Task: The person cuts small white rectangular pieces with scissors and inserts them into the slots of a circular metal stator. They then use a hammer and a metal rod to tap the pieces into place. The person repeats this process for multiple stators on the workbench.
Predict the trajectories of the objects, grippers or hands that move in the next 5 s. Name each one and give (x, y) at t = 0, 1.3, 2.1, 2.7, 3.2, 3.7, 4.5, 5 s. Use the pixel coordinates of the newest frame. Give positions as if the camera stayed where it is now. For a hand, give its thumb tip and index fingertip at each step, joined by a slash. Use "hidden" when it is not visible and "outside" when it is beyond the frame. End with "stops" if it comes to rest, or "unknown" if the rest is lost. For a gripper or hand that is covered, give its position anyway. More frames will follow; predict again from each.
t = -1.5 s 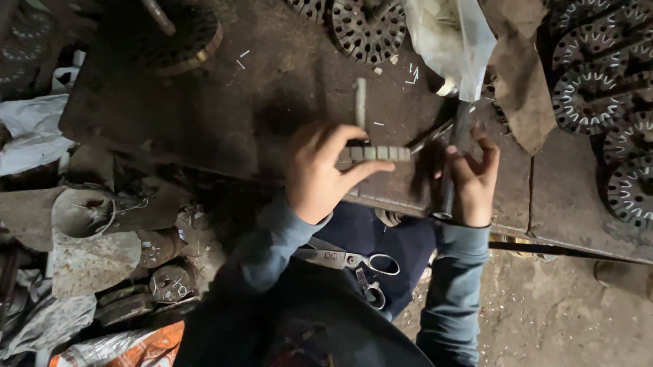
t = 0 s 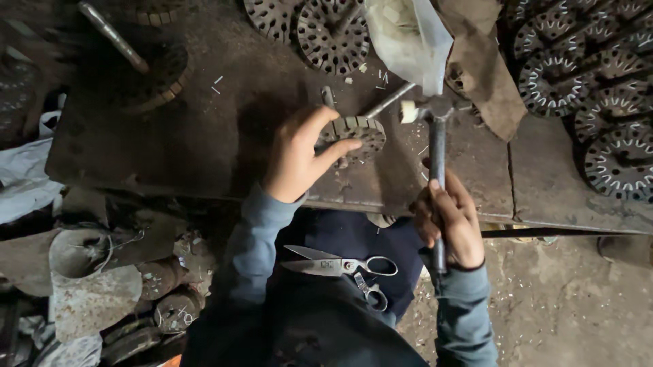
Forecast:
slotted round metal stator with shaft: (350, 141) (320, 123) (306, 115) (307, 116) (306, 125) (320, 124) (342, 124) (322, 139)
metal hammer with white tip: (437, 173) (418, 173) (438, 159) (418, 171) (375, 183) (436, 184) (493, 171) (493, 171)
thin metal rod: (390, 100) (390, 100) (390, 100) (390, 100) (390, 100) (390, 100) (390, 100) (442, 111)
left hand: (357, 142)/(337, 123) (322, 110)/(300, 105) (309, 105)/(289, 95) (307, 107)/(290, 100) (307, 107)/(292, 102) (388, 109)/(374, 91) (369, 121)/(353, 111) (375, 122)/(356, 112)
right hand: (435, 185)/(425, 176) (420, 187)/(411, 162) (447, 166)/(428, 163) (421, 186)/(409, 174) (395, 199)/(393, 169) (424, 208)/(444, 178) (423, 136)/(420, 110) (371, 131)/(363, 100)

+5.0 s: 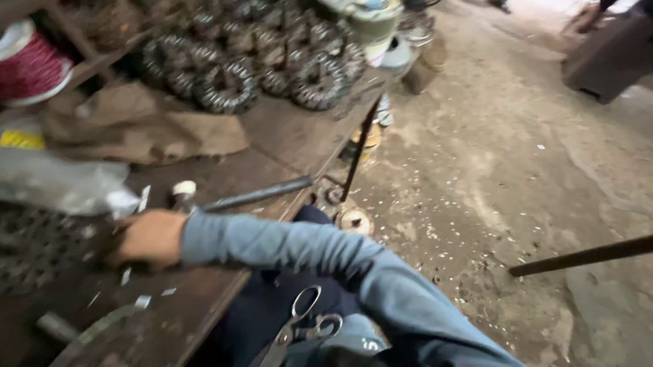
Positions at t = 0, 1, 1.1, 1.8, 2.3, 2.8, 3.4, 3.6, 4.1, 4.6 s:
slotted round metal stator with shaft: (104, 343) (74, 339) (70, 336) (45, 345) stops
thin metal rod: (137, 224) (135, 257) (136, 258) (100, 334) stops
left hand: (119, 281)/(99, 293) (87, 329)/(67, 351) (82, 326)/(66, 343) (45, 352)/outside (109, 233)/(123, 218) (67, 172)/(77, 166) (70, 172)/(73, 165) (75, 172)/(74, 165) (63, 169)/(53, 158) (195, 203)/(182, 208)
right hand: (149, 268)/(109, 266) (165, 245)/(118, 251) (171, 249)/(120, 255) (232, 204)/(214, 184) (254, 197)/(261, 185) (306, 150)/(311, 140) (314, 329)/(296, 310) (310, 329)/(290, 309) (320, 333)/(296, 310) (316, 323)/(306, 316)

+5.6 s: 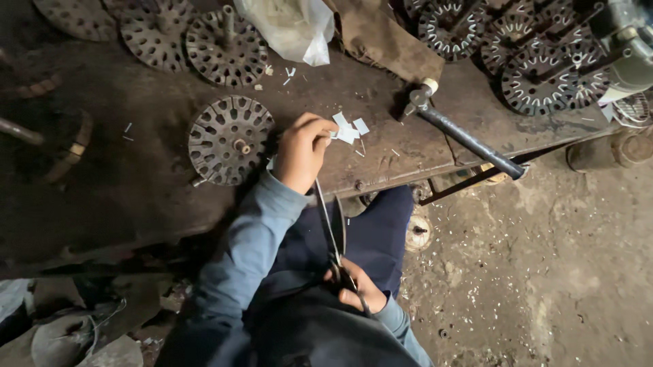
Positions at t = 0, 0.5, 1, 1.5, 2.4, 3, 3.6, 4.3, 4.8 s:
large metal scissors: (337, 257) (341, 250) (338, 244) (336, 243) (337, 240) (339, 242) (332, 248) stops
single small white rectangular piece: (333, 134) (327, 171) (324, 181) (324, 186) (321, 179) (310, 175) (296, 166) (323, 176) (295, 172)
left hand: (327, 138)/(334, 128) (321, 174)/(323, 166) (327, 186)/(327, 177) (328, 191)/(327, 182) (318, 186)/(317, 173) (312, 182)/(305, 180) (304, 172)/(300, 164) (319, 189)/(322, 170) (298, 182)/(290, 157)
right hand: (341, 295)/(330, 276) (323, 272)/(335, 273) (317, 266)/(330, 259) (322, 255)/(322, 253) (321, 258)/(332, 261) (324, 259)/(331, 258) (323, 283)/(325, 273) (311, 278)/(332, 278) (314, 279)/(330, 279)

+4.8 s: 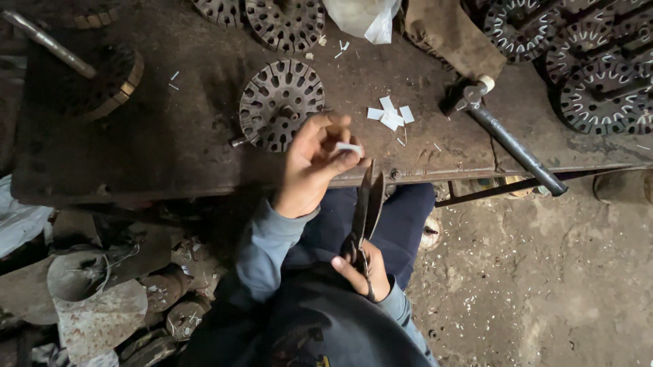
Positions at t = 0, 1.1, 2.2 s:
large metal scissors: (359, 238) (368, 244) (347, 252)
single small white rectangular piece: (349, 149) (381, 179) (366, 181)
left hand: (350, 161)/(347, 132) (376, 189)/(378, 174) (357, 187)/(358, 178)
right hand: (334, 259)/(350, 262) (340, 257)/(355, 266) (370, 195)/(372, 186)

